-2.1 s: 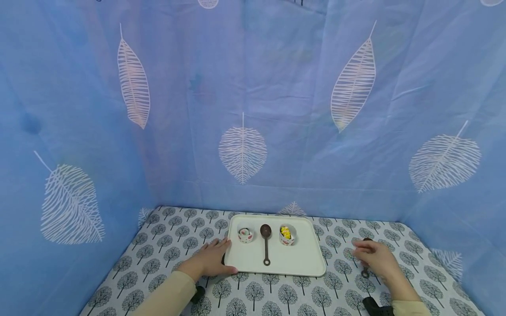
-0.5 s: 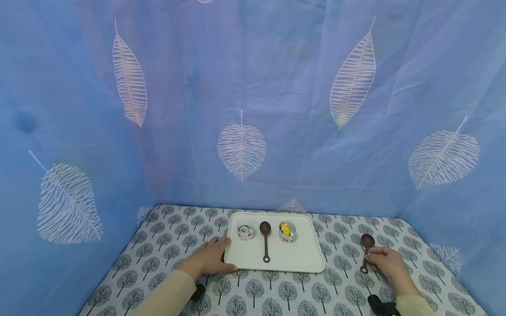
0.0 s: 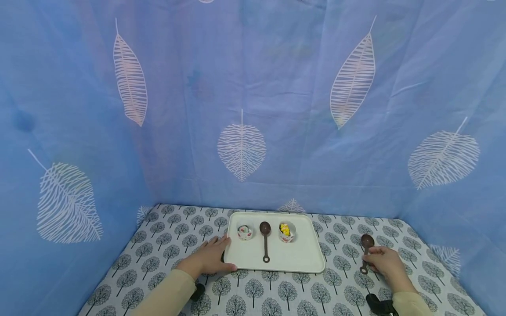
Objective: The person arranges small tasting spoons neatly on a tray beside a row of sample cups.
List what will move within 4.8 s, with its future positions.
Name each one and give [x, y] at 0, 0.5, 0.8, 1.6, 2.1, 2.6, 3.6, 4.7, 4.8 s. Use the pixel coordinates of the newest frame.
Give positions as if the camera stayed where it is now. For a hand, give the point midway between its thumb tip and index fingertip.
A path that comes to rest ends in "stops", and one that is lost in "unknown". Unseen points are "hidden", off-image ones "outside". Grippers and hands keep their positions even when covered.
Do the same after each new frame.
small brown spoon: [366, 252] [366, 253] [366, 252] [364, 252] [363, 251] [363, 249] [357, 244] [346, 241] [345, 241]
right hand: [372, 254] [374, 254] [374, 253] [372, 254] [371, 253] [369, 250] [363, 244] [353, 242] [351, 243]

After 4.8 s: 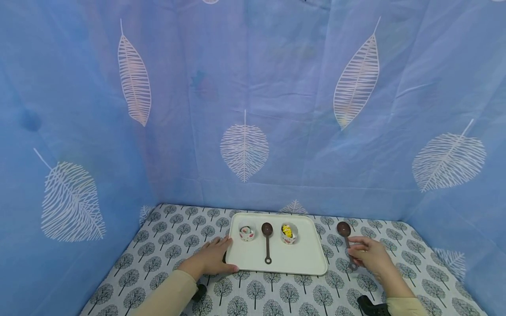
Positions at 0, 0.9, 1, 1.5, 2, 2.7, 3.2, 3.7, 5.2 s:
small brown spoon: [348, 243] [335, 242] [334, 242] [326, 241] [320, 242] [316, 244] [313, 245] stops
right hand: [354, 245] [341, 244] [340, 244] [332, 242] [326, 242] [321, 244] [319, 246] stops

